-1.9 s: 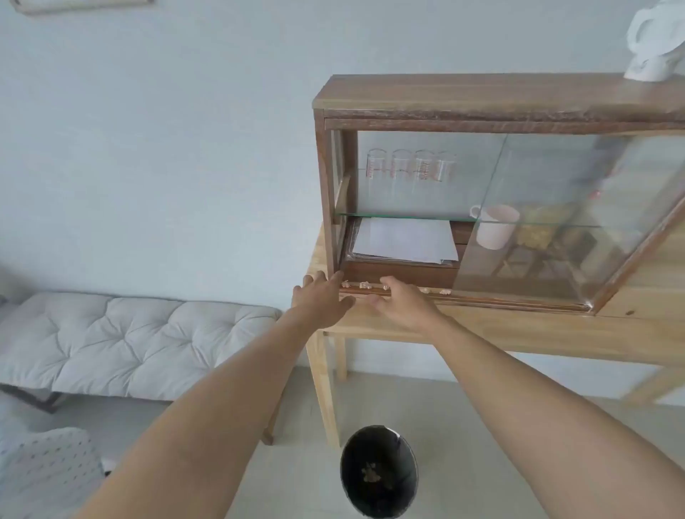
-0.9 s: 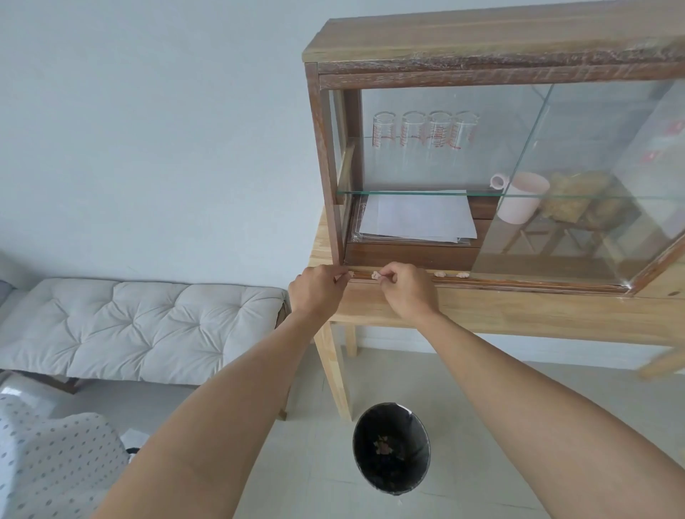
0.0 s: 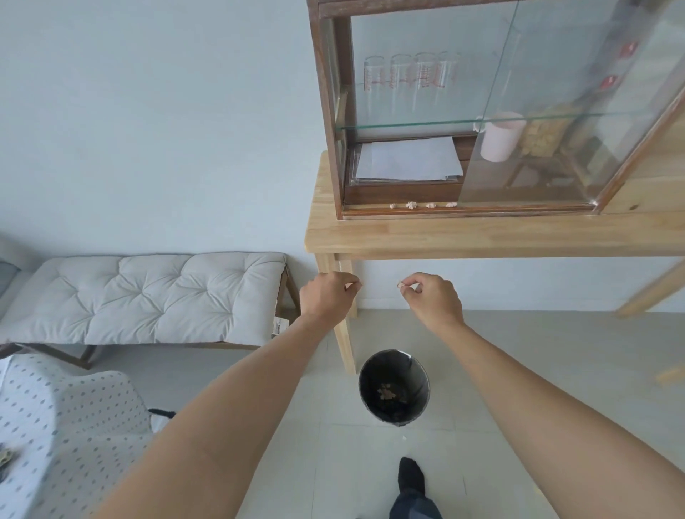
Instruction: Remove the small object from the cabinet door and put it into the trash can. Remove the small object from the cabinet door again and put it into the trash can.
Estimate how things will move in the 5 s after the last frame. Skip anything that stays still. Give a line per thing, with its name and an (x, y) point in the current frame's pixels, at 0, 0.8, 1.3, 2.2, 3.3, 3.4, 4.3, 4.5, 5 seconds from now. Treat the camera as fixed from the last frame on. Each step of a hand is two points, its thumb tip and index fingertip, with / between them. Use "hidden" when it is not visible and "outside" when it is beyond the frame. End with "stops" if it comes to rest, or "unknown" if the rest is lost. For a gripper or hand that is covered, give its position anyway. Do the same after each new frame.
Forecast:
small pale shell-like piece: (359, 285) (377, 329) hidden hidden hidden hidden hidden hidden hidden
small pale shell-like piece: (401, 286) (410, 341) hidden hidden hidden hidden hidden hidden hidden
small pale shell-like piece: (393, 205) (393, 205) (393, 205) (393, 205) (389, 205) (389, 206) (362, 273) (363, 296) (376, 331)
small pale shell-like piece: (411, 204) (411, 204) (411, 204) (411, 204) (414, 204) (417, 204) (422, 270) (419, 299) (414, 338)
left hand: (356, 279)/(358, 279) (381, 324)/(381, 322) (383, 313)/(376, 301) (378, 243)/(366, 229) (387, 205)/(389, 204) (386, 207)/(386, 206) (364, 273)/(366, 273) (366, 295)/(369, 295) (376, 330)/(379, 329)
right hand: (403, 286)/(401, 290) (413, 339)/(413, 343) (423, 325)/(425, 319) (421, 242)/(424, 235) (415, 206)/(409, 206) (417, 207)/(412, 209) (412, 273)/(407, 276) (409, 300)/(404, 305) (406, 338)/(402, 342)

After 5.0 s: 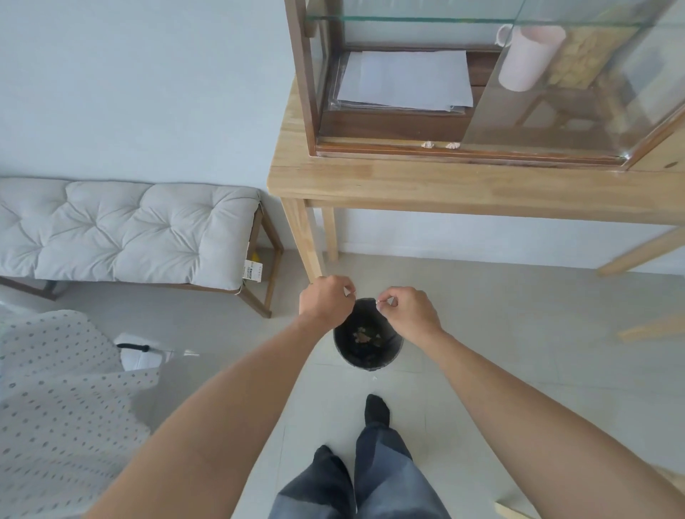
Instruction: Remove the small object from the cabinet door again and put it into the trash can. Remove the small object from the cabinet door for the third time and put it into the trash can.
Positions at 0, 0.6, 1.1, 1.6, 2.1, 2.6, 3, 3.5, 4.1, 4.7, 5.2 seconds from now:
small pale shell-like piece: (428, 144) (428, 144) (428, 144) (428, 144) (428, 144) (422, 144) (414, 155) (378, 198) (359, 271) hidden hidden
small pale shell-like piece: (453, 146) (453, 146) (453, 146) (453, 146) (453, 146) (452, 146) (449, 155) (425, 205) (393, 294) hidden hidden
left hand: (348, 290)/(352, 289) (343, 283)/(341, 270) (335, 248)/(335, 229) (368, 181)/(367, 164) (417, 148)/(415, 128) (429, 141)/(431, 140) (418, 151)/(417, 151) (385, 195)/(386, 196) (362, 267)/(363, 267) (366, 285)/(367, 277) (361, 258)/(362, 245)
right hand: (381, 302)/(377, 304) (392, 290)/(392, 282) (408, 253)/(411, 245) (440, 187)/(442, 180) (452, 144)/(451, 129) (463, 147)/(459, 149) (461, 157)/(454, 157) (434, 209)/(428, 208) (399, 293)/(396, 297) (394, 295)/(393, 292) (409, 270)/(411, 264)

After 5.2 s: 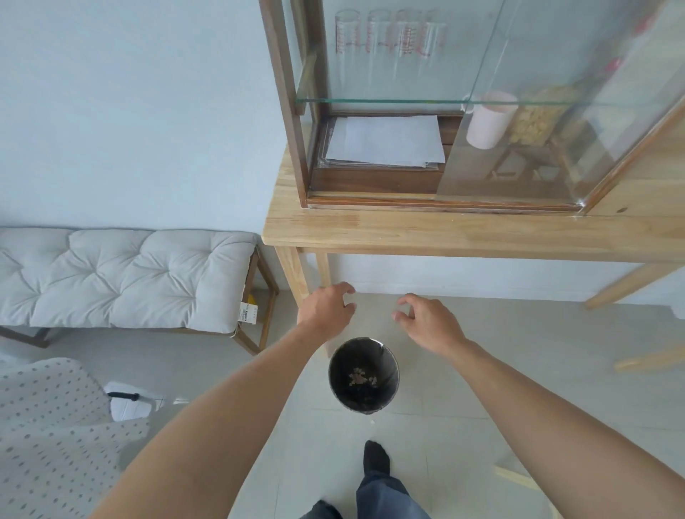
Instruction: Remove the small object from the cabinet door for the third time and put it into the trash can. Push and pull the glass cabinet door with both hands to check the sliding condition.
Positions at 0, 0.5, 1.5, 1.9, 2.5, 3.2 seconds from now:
sliding glass cabinet door: (553, 103) (553, 103) (557, 102) (496, 102) (452, 103) (389, 104)
left hand: (351, 300)/(352, 287) (331, 233)/(331, 217) (337, 193)/(283, 126) (334, 192)/(284, 125) (332, 193)/(284, 129) (331, 191)/(282, 124)
right hand: (396, 311)/(398, 304) (413, 245)/(414, 238) (507, 142)/(531, 46) (438, 139)/(444, 44) (392, 139)/(387, 37) (337, 141)/(322, 38)

